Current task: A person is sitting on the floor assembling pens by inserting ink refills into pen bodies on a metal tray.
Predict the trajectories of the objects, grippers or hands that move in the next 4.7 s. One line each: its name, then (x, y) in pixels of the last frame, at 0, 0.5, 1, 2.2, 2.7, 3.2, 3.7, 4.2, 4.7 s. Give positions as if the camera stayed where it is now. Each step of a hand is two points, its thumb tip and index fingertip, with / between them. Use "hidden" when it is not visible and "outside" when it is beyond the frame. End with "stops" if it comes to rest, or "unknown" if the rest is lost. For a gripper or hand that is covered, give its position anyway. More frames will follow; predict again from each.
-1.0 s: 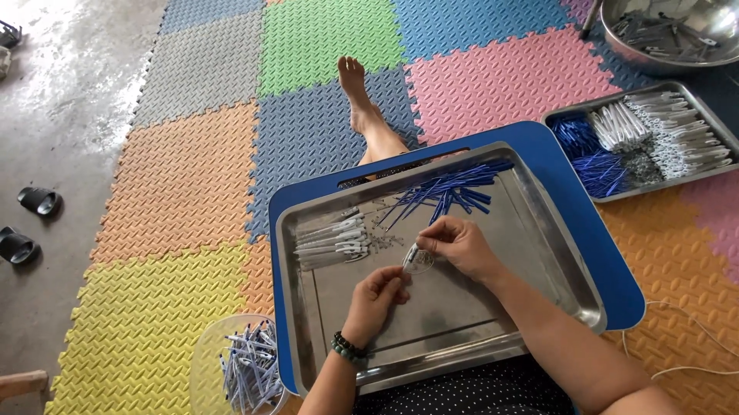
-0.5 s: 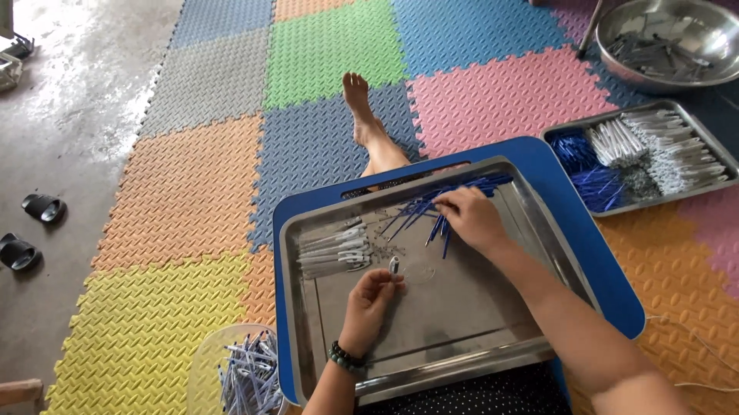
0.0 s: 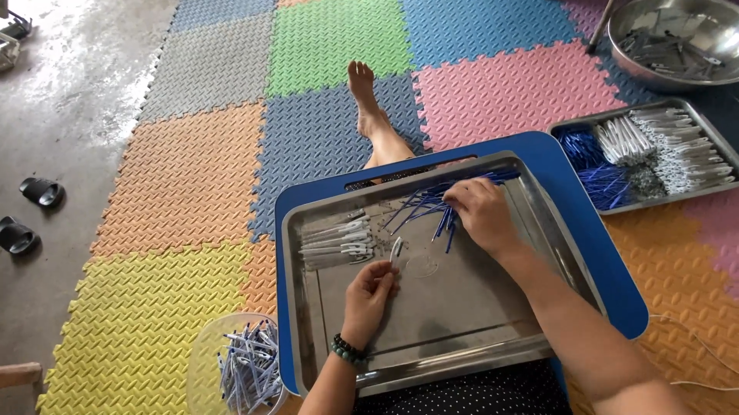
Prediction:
white pen body: (395, 251) (398, 252) (410, 257) (402, 257) (409, 259) (409, 261) (410, 262) (413, 263) (370, 252)
blue ink refill: hidden (428, 230) (427, 240) (421, 237) (425, 244) (426, 244) (424, 248) hidden hidden
left hand: (391, 280)/(391, 266) (392, 281)/(392, 267) (397, 285)/(400, 273) (394, 279)/(397, 266) (395, 283)/(399, 268) (396, 281)/(399, 272) (395, 282)/(399, 272) (396, 285)/(401, 276) (361, 282)/(360, 264)
right hand: (451, 204)/(447, 198) (448, 222)/(443, 214) (439, 237)/(427, 229) (431, 238)/(425, 235) (434, 240)/(434, 230) (434, 235)/(431, 234) (430, 241)/(429, 245) (426, 252)/(421, 254) (421, 251)/(415, 244)

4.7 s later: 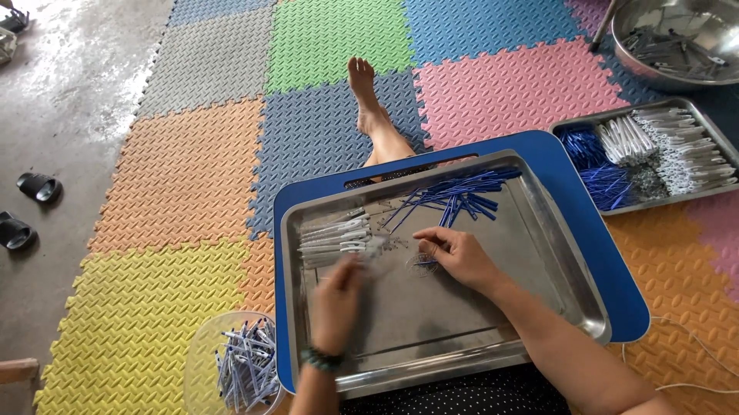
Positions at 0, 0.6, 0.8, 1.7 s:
left hand: (361, 278)/(360, 261) (240, 322)/(232, 311) (285, 280)/(280, 263) (342, 261)/(347, 247)
right hand: (421, 248)/(415, 240) (410, 241)/(414, 239) (416, 243)/(418, 238) (438, 235)/(437, 225)

